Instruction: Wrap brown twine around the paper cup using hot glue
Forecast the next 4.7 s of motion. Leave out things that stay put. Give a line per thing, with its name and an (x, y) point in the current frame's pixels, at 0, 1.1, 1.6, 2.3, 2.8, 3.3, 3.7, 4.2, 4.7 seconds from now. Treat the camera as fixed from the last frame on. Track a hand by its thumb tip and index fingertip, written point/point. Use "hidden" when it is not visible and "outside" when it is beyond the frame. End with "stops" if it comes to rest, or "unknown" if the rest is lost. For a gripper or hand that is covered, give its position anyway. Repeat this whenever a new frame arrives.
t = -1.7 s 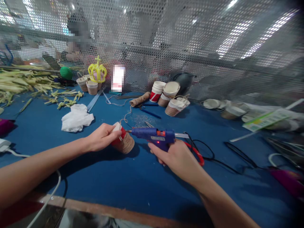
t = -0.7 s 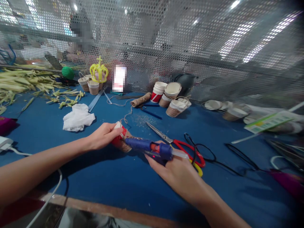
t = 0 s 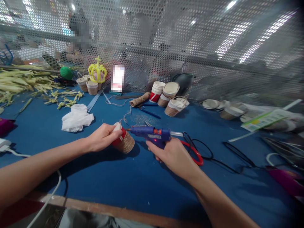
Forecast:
red and white paper cup wrapped in twine: (123, 140) (124, 141) (127, 146) (128, 154) (129, 155) (129, 155) (130, 157) (129, 157) (125, 138)
blue hot glue gun: (153, 135) (160, 120) (167, 125) stops
brown twine strand: (125, 118) (125, 118) (130, 128) (141, 135) (139, 136) (137, 137) (135, 135) (135, 132) (130, 125)
left hand: (122, 131)/(119, 142) (123, 133)/(114, 143) (126, 144)/(117, 152) (130, 139)/(128, 150) (130, 141)/(128, 151) (129, 143)/(130, 155) (128, 145)/(125, 159) (128, 146)/(120, 159) (125, 126)/(125, 135)
right hand: (147, 141)/(153, 152) (159, 119)/(160, 124) (128, 123)/(124, 124) (143, 126)/(141, 131) (140, 128)/(138, 134) (136, 131)/(134, 137) (132, 133)/(133, 141) (129, 135)/(132, 144) (135, 130)/(129, 132)

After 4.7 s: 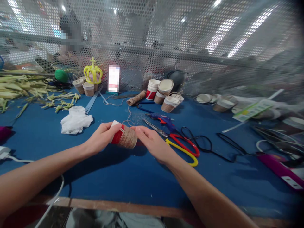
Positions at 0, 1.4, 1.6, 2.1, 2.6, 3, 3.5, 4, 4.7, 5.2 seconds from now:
blue hot glue gun: (165, 121) (165, 121) (165, 121) (165, 121) (165, 121) (165, 121) (162, 120) (172, 107) (152, 139) (149, 145)
brown twine strand: (129, 123) (124, 116) stops
left hand: (124, 125)/(125, 134) (125, 134)/(128, 130) (124, 133)/(127, 128) (124, 132)/(126, 129) (122, 122)/(124, 127) (124, 127)/(124, 134) (124, 130)/(125, 140) (123, 129)/(122, 139) (122, 126)/(127, 132) (122, 126)/(126, 135)
right hand: (134, 128)/(128, 130) (130, 134)/(130, 125) (129, 137)/(131, 124) (128, 138)/(130, 124) (126, 144)/(125, 132) (131, 135)/(133, 127) (164, 124)/(166, 125) (163, 115)/(165, 116) (147, 145)/(148, 147) (145, 148)/(147, 152)

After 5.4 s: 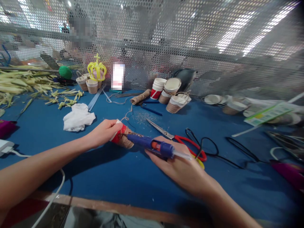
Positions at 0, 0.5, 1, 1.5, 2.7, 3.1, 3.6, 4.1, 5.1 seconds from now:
blue hot glue gun: (154, 146) (153, 147) (152, 148) (156, 145) (159, 139) stops
right hand: (149, 150)/(151, 152) (149, 150)/(150, 154) (149, 150)/(150, 154) (150, 149)/(151, 151) (154, 146)/(151, 151) (152, 142)/(158, 151) (153, 140)/(161, 150) (153, 141)/(162, 150) (152, 143)/(161, 155)

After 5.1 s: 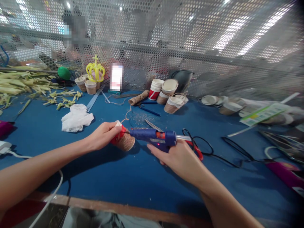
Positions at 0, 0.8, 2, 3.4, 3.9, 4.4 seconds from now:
blue hot glue gun: (156, 137) (152, 146) (154, 141) (168, 115) (168, 119) (168, 125)
brown twine strand: (127, 116) (127, 116) (127, 116) (127, 116) (127, 116) (131, 124)
right hand: (149, 143)/(158, 154) (149, 149)/(149, 155) (150, 145)/(153, 152) (164, 116)/(166, 123) (144, 117)/(143, 126) (130, 119)/(130, 123)

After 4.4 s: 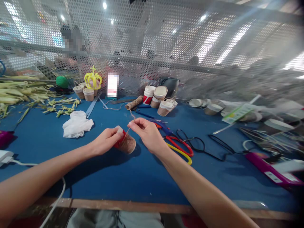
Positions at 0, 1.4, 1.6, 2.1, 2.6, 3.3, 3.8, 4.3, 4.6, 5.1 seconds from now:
red and white paper cup wrapped in twine: (125, 142) (129, 150) (129, 150) (129, 149) (129, 149) (129, 148) (129, 148) (123, 137) (127, 132) (126, 135)
brown twine strand: (130, 127) (134, 131) (133, 132) (133, 132) (132, 132) (133, 130) (132, 130) (130, 122) (128, 118) (128, 118)
left hand: (123, 134)/(122, 141) (127, 141)/(128, 145) (127, 142)/(129, 146) (127, 141)/(131, 144) (127, 142)/(130, 145) (127, 141)/(129, 145) (127, 142)/(127, 146) (123, 127)/(126, 131) (125, 136)/(128, 129) (124, 138)/(127, 134)
right hand: (129, 123)/(129, 126) (133, 126)/(134, 132) (133, 127)/(134, 132) (132, 128)/(133, 133) (131, 130)/(132, 135) (130, 131)/(133, 136) (129, 132)/(132, 138) unknown

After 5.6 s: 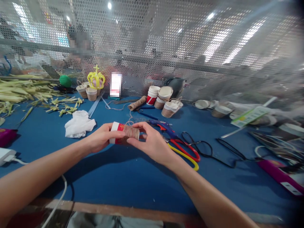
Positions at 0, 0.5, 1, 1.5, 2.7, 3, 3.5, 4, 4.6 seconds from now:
red and white paper cup wrapped in twine: (125, 134) (129, 140) (134, 149) (134, 149) (145, 196) (141, 166) (135, 150) (134, 151) (134, 153)
brown twine strand: (130, 118) (130, 118) (136, 133) (136, 134) (129, 143) (132, 139) (137, 135) (137, 135) (139, 144)
left hand: (127, 134)/(129, 131) (131, 149)/(130, 143) (132, 155)/(132, 152) (131, 155)/(133, 151) (133, 198)/(137, 207) (134, 174)/(138, 172) (134, 157)/(137, 152) (136, 156)/(137, 154) (138, 156)/(137, 153)
right hand: (128, 139)/(132, 128) (131, 143)/(130, 132) (135, 138)/(135, 138) (134, 137)/(135, 138) (126, 141)/(126, 144) (129, 144)/(131, 146) (168, 119)/(168, 121) (141, 132)/(140, 142) (146, 145)/(140, 143)

